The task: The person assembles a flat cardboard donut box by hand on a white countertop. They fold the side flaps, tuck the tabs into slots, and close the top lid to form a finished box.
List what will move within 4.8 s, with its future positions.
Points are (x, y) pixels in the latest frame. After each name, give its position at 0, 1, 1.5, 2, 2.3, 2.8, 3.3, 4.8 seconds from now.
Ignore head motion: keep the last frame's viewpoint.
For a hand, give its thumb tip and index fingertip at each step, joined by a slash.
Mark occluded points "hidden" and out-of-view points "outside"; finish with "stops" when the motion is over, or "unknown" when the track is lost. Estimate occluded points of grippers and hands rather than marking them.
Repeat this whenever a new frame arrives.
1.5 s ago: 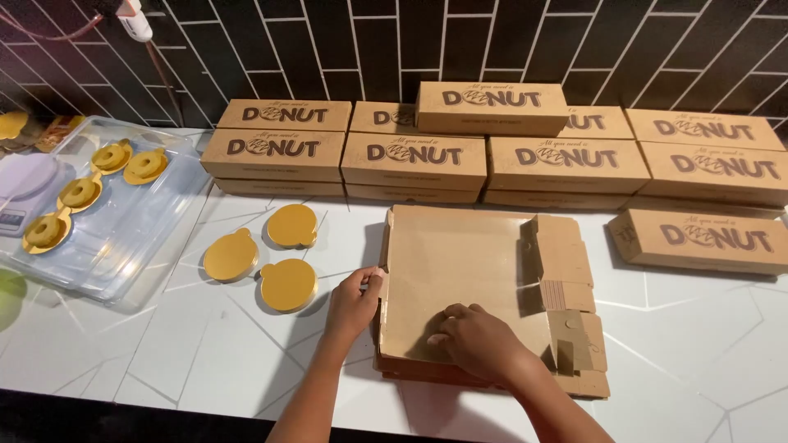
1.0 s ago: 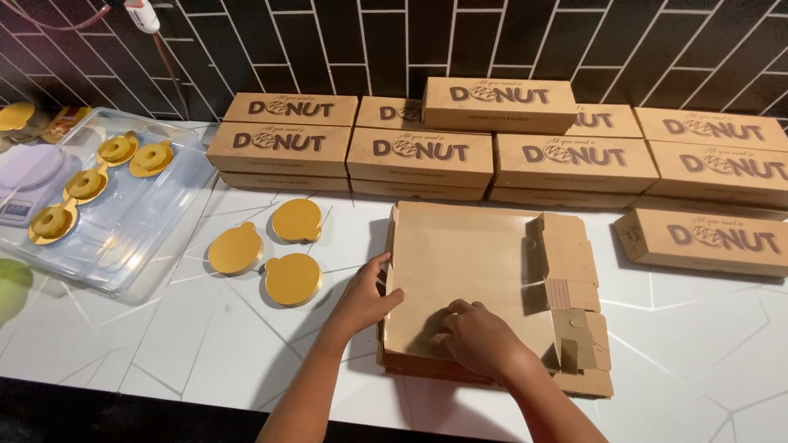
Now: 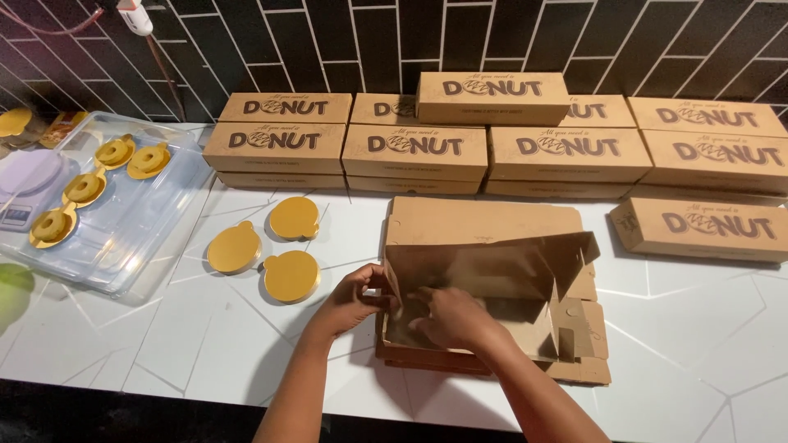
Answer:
left hand: (407, 306)/(399, 287) (386, 290)/(390, 276) (383, 299)/(375, 281) (389, 299)/(376, 280) (390, 299)/(372, 281) (388, 298)/(371, 281) (394, 294)/(377, 281) (389, 301)/(380, 280)
right hand: (412, 325)/(419, 298) (398, 298)/(407, 311) (401, 292)/(412, 309) (401, 297)/(403, 307) (402, 295)/(401, 305) (394, 302)/(391, 302) (391, 298)/(392, 298) (406, 299)/(399, 291)

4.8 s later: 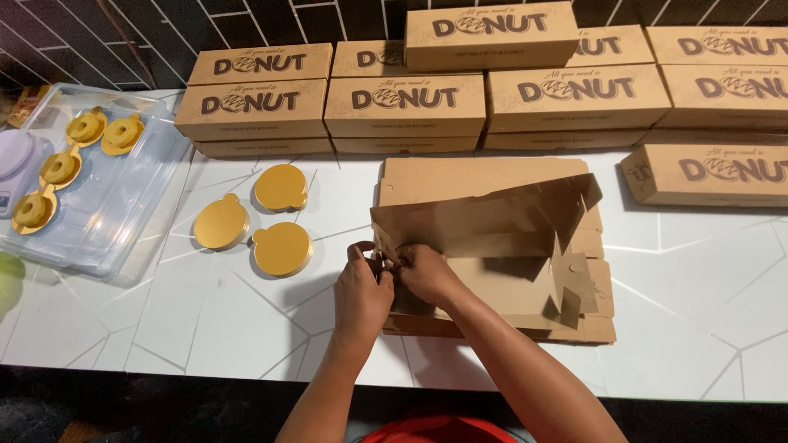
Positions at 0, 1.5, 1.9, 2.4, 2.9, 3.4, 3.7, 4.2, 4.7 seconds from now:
left hand: (380, 272)/(370, 251) (381, 268)/(369, 274) (372, 271)/(367, 274) (377, 269)/(369, 279) (381, 269)/(373, 274) (382, 271)/(374, 277) (380, 272)/(372, 278) (405, 330)/(387, 298) (400, 314)/(385, 316)
right hand: (399, 268)/(393, 261) (455, 336)/(468, 286) (461, 320)/(473, 295) (460, 323)/(469, 293) (474, 325)/(466, 290) (472, 322)/(468, 296) (474, 323)/(469, 295) (459, 318)/(472, 300) (434, 319)/(460, 310)

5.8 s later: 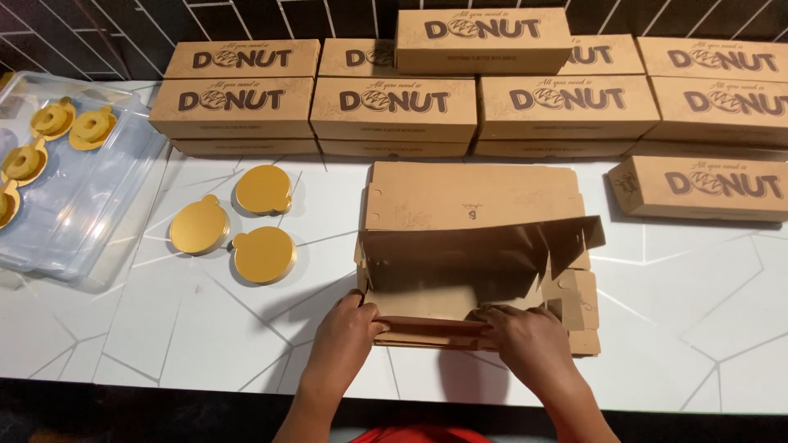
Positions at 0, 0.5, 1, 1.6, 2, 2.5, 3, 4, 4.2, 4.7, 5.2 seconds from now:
left hand: (383, 325)/(370, 326) (383, 327)/(369, 328) (372, 324)/(370, 326) (445, 333)/(457, 335) (510, 337)/(486, 329) (518, 307)/(544, 307) (531, 296)/(538, 300) stops
right hand: (516, 334)/(478, 314) (529, 339)/(482, 305) (547, 343)/(502, 314) (542, 333)/(517, 302) (552, 339)/(577, 298) (550, 335)/(565, 303) (560, 325)/(549, 317) (548, 303)/(554, 313) (546, 305)/(555, 313) (547, 307)/(553, 314) (591, 296)/(587, 311)

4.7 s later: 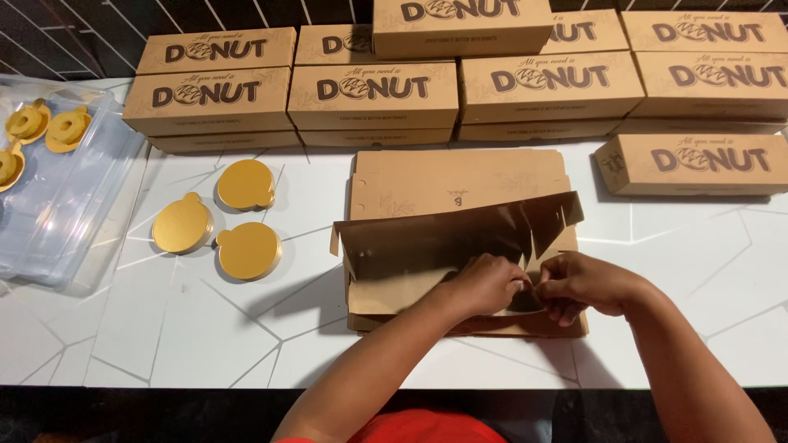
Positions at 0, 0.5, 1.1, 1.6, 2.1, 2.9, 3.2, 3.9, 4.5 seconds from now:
brown cardboard donut box: (446, 262) (446, 262) (446, 258) (447, 258) (447, 259) (447, 258) (450, 275) stops
left hand: (521, 282)/(528, 283) (520, 284)/(529, 287) (525, 285)/(530, 291) (527, 283)/(532, 286) (526, 279)/(528, 282) (531, 253)/(508, 271) (524, 277)/(511, 281) (533, 279)/(509, 273) (483, 265)/(510, 272)
right hand: (534, 293)/(540, 300) (576, 281)/(573, 295) (553, 287)/(549, 299) (549, 288)/(545, 294) (549, 289)/(545, 300) (545, 296)/(540, 292) (547, 291)/(551, 265) (547, 263)/(540, 250) (537, 256)/(534, 247)

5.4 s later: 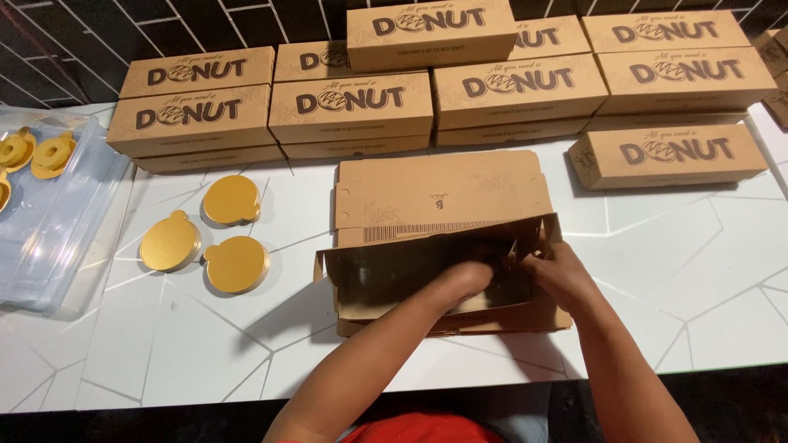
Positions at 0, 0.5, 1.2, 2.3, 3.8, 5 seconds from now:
brown cardboard donut box: (437, 278) (437, 283) (439, 285) (443, 287) (450, 291) (460, 282)
left hand: (496, 285)/(486, 286) (500, 284)/(502, 266) (513, 277)/(504, 265) (517, 281)/(509, 263) (371, 290)/(323, 267) (371, 275)/(358, 231)
right hand: (517, 256)/(516, 250) (520, 249)/(523, 261) (525, 248)/(530, 262) (526, 259)/(529, 267) (523, 264)/(542, 274) (531, 285)/(542, 261)

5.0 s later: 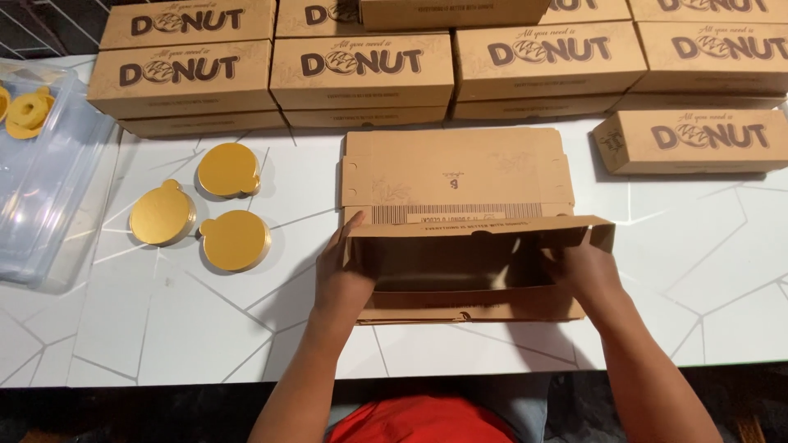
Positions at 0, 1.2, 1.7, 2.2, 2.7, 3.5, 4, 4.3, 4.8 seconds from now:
left hand: (375, 254)/(362, 207) (361, 257)/(357, 212) (351, 262)/(337, 239) (334, 265)/(335, 249) (334, 266)/(331, 258) (351, 263)/(344, 262) (348, 259)/(348, 261) (353, 261)/(359, 256) (359, 263)/(363, 264)
right hand: (541, 268)/(554, 244) (558, 260)/(550, 228) (468, 258)/(478, 227) (471, 235)/(472, 226) (469, 239)/(457, 227) (463, 234)/(448, 229) (440, 234)/(439, 212) (380, 249)/(359, 246) (387, 273)/(366, 263)

